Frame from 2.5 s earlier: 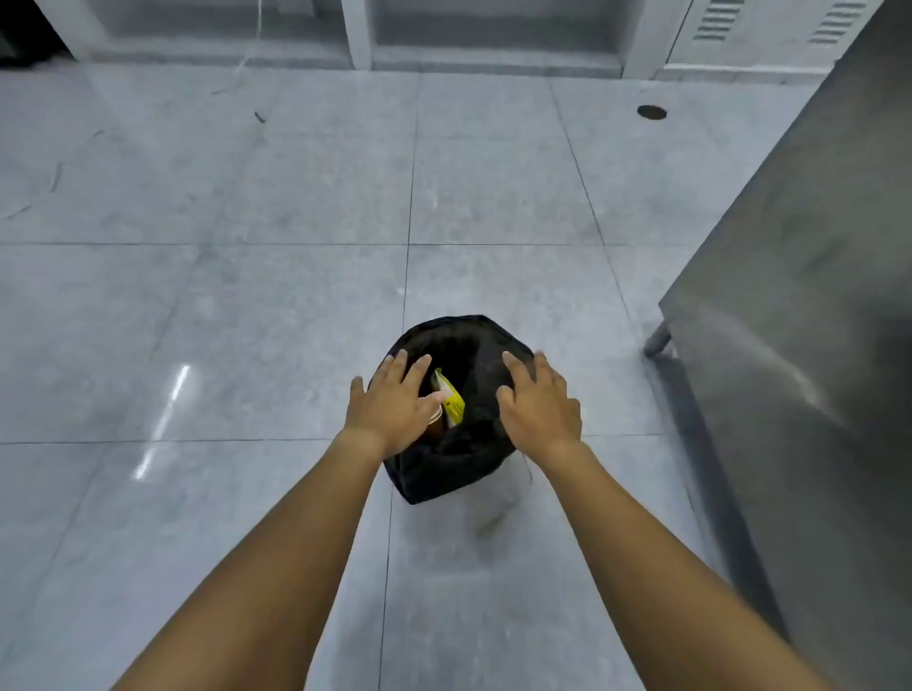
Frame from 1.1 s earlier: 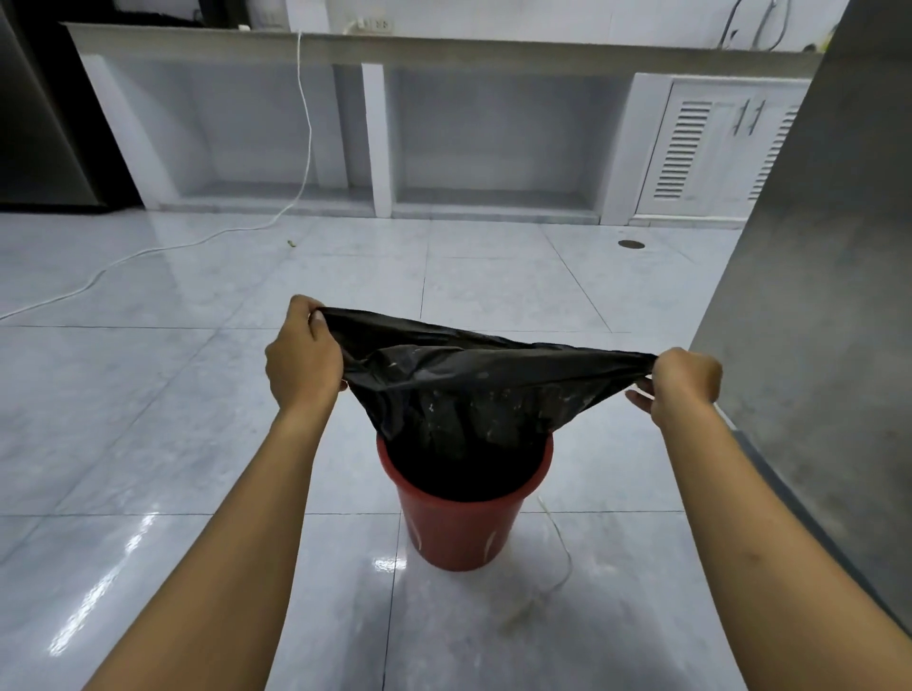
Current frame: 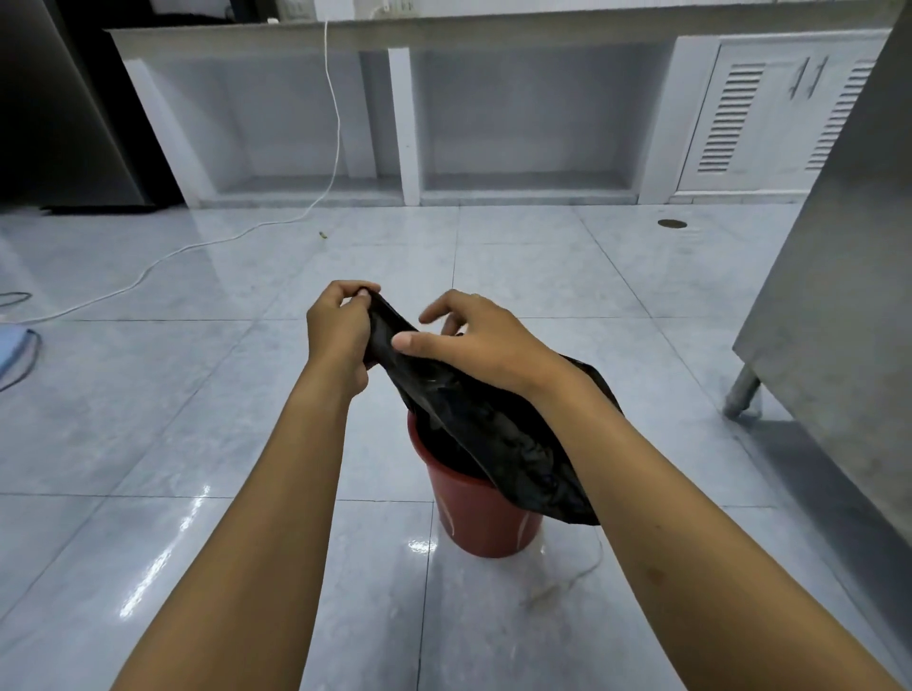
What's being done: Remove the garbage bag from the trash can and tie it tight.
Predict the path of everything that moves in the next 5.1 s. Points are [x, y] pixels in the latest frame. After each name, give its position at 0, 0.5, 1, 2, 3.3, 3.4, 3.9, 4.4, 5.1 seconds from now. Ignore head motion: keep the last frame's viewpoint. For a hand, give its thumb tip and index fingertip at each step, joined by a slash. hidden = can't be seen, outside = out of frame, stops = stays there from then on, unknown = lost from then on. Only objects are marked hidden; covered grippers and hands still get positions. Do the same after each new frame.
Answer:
black garbage bag: [477, 420] [481, 399] [492, 393] [497, 409] [502, 403] [499, 402] [494, 410] [492, 415] [489, 435]
thin white tie string: [590, 568] [590, 568] [590, 568] [590, 568] [589, 504] [587, 510] [602, 381] [569, 423] [488, 428]
left hand: [362, 295]/[381, 285] [428, 365]/[444, 304] [438, 345]/[423, 328] [510, 357]/[496, 335] [510, 365]/[518, 348] [502, 359]/[514, 347] [475, 372]/[499, 366] [472, 363]/[490, 352] [453, 364]/[459, 355]
right hand: [395, 336]/[419, 322] [496, 328]/[477, 319] [530, 327]/[519, 326] [501, 325]/[498, 315] [588, 535]/[600, 527] [592, 543]/[600, 535] [610, 342]/[599, 332] [507, 352]/[496, 362] [473, 384]/[464, 384]

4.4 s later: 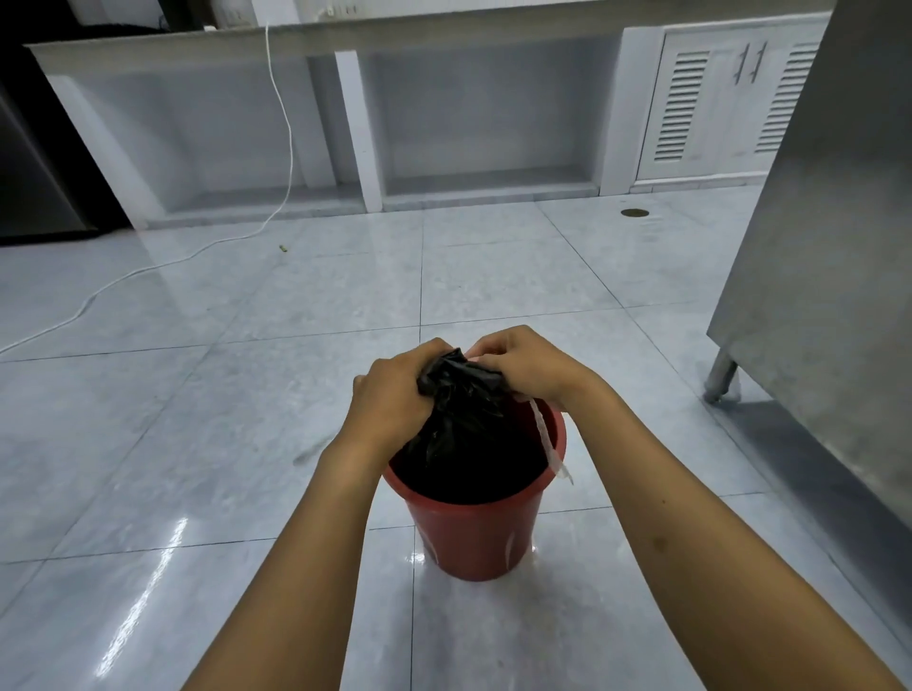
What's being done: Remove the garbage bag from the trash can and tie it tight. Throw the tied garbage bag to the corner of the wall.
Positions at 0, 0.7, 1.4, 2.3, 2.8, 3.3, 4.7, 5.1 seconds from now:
black garbage bag: [463, 435] [462, 457] [463, 459] [459, 439] [463, 438] [465, 439] hidden hidden
thin white tie string: [547, 439] [458, 452] [419, 473] [497, 438] [545, 442] hidden hidden hidden
left hand: [436, 378]/[456, 364] [417, 380]/[424, 369] [440, 389]/[450, 374] [451, 401]/[439, 398] [438, 394]/[443, 390] [441, 391]/[456, 382] unknown
right hand: [475, 362]/[464, 374] [440, 402]/[430, 403] [441, 419]/[440, 390] [466, 403]/[470, 394] [453, 400]/[456, 395] [489, 384]/[490, 384] unknown

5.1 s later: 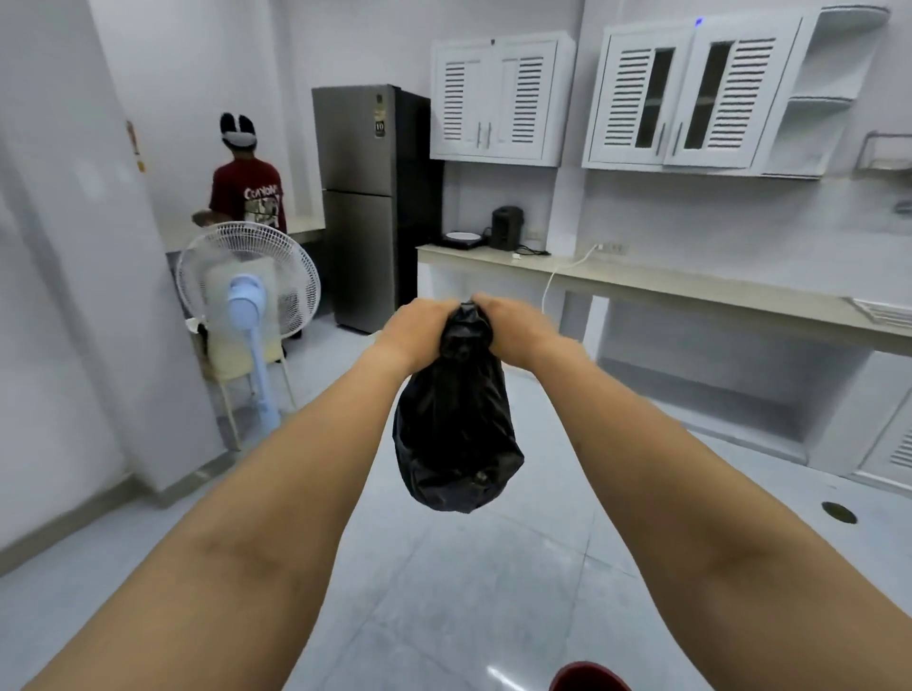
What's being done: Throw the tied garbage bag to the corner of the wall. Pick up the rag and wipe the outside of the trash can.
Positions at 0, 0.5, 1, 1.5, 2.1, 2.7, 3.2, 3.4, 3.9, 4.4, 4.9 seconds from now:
black garbage bag: [456, 420] [226, 426] [106, 383] [16, 364] [38, 386] [100, 481] [116, 504] [112, 498] [119, 493] stops
thin white tie string: hidden hidden hidden hidden hidden hidden hidden [123, 480] [106, 449] [106, 449] hidden
left hand: [449, 324]/[453, 325] [216, 328]/[223, 329] [66, 326]/[71, 324] outside [19, 364]/[19, 365] [87, 464]/[84, 465] [108, 483]/[101, 476] [104, 481]/[102, 461] [78, 359]/[78, 358] [85, 311]/[79, 303] [142, 303]/[143, 291]
right hand: [482, 326]/[477, 320] [250, 326]/[249, 321] [108, 318]/[97, 312] [28, 312]/[20, 309] [39, 357]/[38, 358] [97, 460]/[96, 455] [115, 476]/[110, 468] [119, 471]/[113, 462] [85, 361]/[91, 359] [102, 314]/[113, 309] [160, 300]/[174, 292]

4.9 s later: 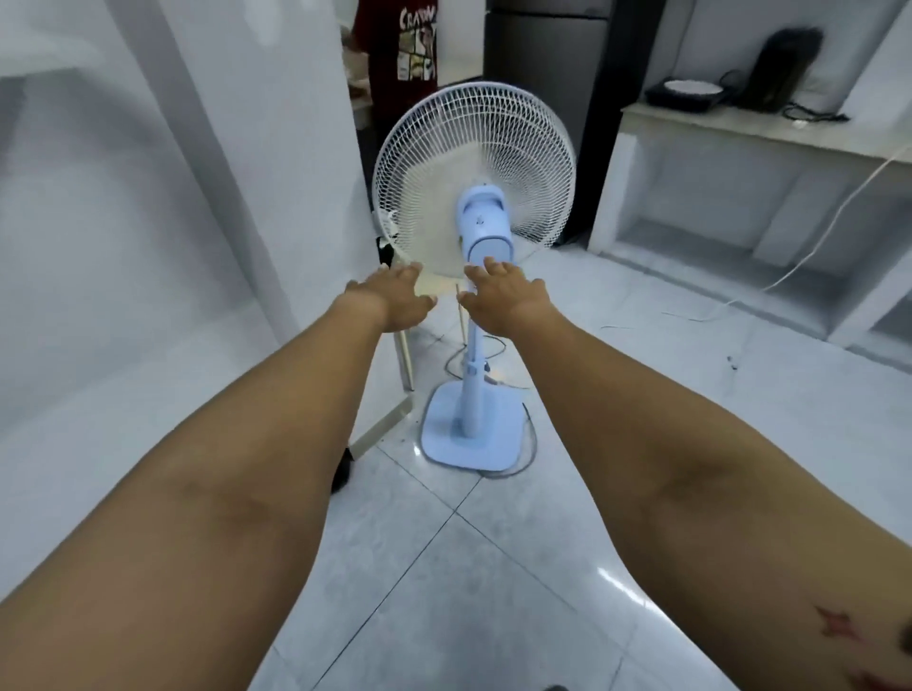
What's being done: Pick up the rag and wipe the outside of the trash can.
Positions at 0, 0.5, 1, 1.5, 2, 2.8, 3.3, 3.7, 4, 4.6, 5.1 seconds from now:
left hand: [432, 296]/[416, 260] [752, 408]/[716, 352] outside outside unknown
right hand: [462, 289]/[470, 264] [783, 408]/[773, 367] outside outside unknown

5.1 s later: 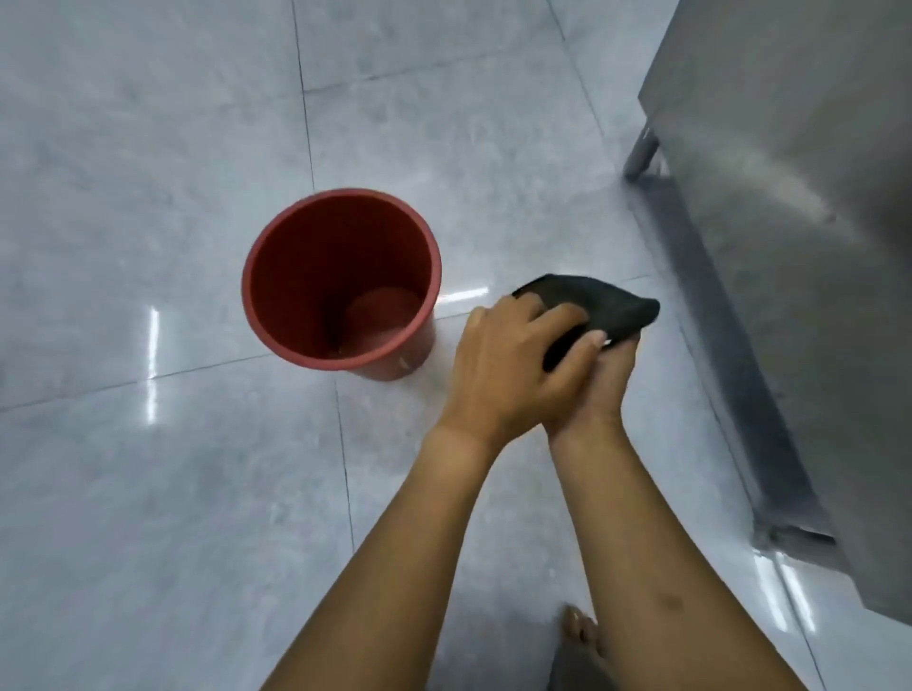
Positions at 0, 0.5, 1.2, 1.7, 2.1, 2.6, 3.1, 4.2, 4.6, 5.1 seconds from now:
red plastic trash can: [346, 285] [346, 285] [499, 345] [513, 370] [503, 371] [509, 363] [510, 355] [493, 354] [501, 365] [482, 369]
dark gray and green rag: [587, 313] [548, 219] [656, 209] [613, 259] [569, 312] [515, 316] [514, 319] [573, 312] [488, 343] [532, 361]
left hand: [589, 328]/[578, 324] [476, 287]/[454, 220] [421, 257]/[408, 224] [469, 267]/[450, 238] [464, 291]/[478, 276] [450, 264]/[463, 260] [447, 278]/[447, 253] [426, 273]/[431, 249] [431, 261]/[442, 244] [426, 259]/[444, 266]
right hand: [616, 302]/[565, 286] [596, 200]/[549, 187] [760, 189]/[689, 156] [631, 215]/[612, 230] [530, 297]/[543, 272] [455, 328]/[466, 290] [468, 330]/[476, 293] [534, 292]/[547, 262] [426, 362]/[438, 318] [464, 371]/[478, 328]

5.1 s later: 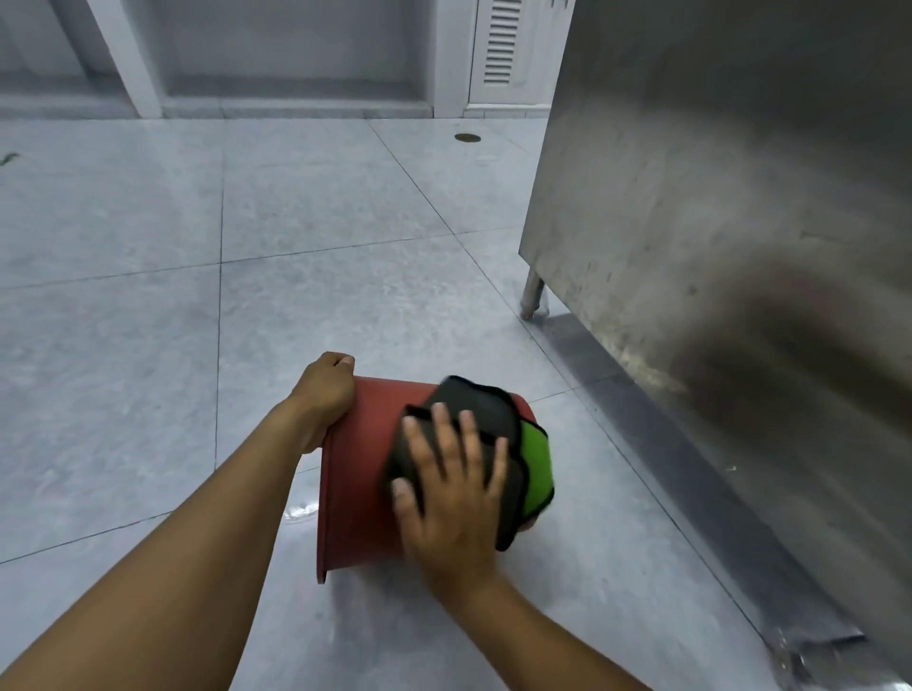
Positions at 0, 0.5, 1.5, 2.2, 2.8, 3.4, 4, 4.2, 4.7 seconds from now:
red plastic trash can: [416, 470] [435, 437] [422, 479] [403, 472] [425, 479] [422, 441] [431, 472] [414, 477] [424, 474]
dark gray and green rag: [473, 459] [540, 415] [497, 460] [478, 425] [487, 455] [455, 392] [410, 455] [479, 438] [397, 501]
left hand: [344, 358]/[364, 364] [382, 377]/[376, 331] [354, 379]/[343, 361] [339, 385]/[330, 355] [351, 387]/[332, 360] [385, 384]/[371, 347] [354, 347]/[361, 379] [349, 344]/[359, 374] [341, 343]/[361, 374]
right hand: [395, 474]/[408, 419] [492, 359]/[498, 360] [423, 450]/[432, 402] [420, 399]/[416, 406] [512, 421]/[523, 403] [412, 356]/[434, 350] [340, 462]/[344, 410] [443, 408]/[455, 386] [297, 488]/[329, 425]

